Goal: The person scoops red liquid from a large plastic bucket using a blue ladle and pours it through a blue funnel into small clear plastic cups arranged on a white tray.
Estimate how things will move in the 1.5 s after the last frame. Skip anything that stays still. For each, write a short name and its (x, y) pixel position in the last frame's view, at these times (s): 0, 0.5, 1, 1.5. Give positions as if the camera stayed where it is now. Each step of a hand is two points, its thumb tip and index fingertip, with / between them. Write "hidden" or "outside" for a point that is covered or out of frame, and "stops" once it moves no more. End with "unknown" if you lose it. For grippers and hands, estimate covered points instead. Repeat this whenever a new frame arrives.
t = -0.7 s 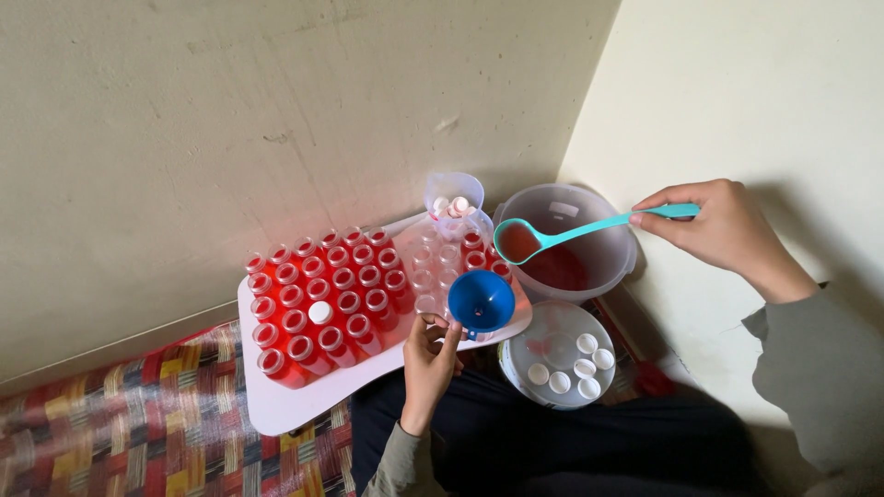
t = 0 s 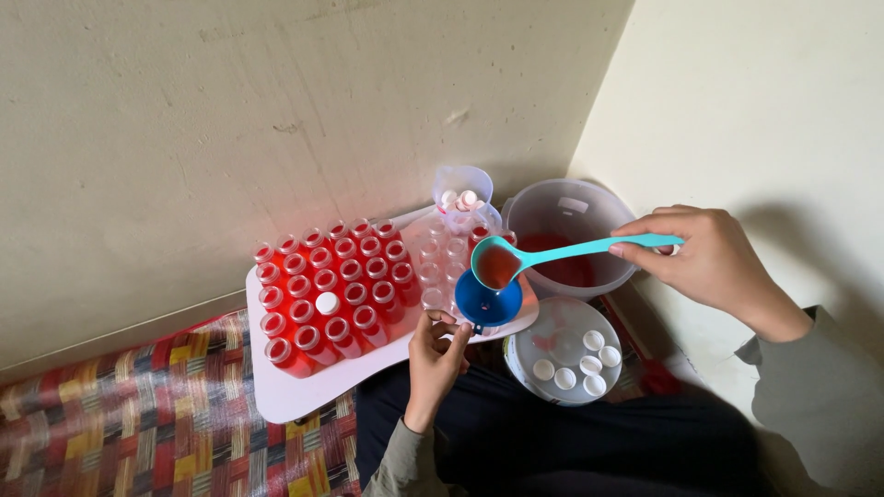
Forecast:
turquoise plastic ladle: (562, 253) (556, 257) (551, 262) (550, 267)
right hand: (614, 250)/(612, 241) (608, 259)/(604, 247) (607, 270)/(601, 254) (612, 285)/(610, 272)

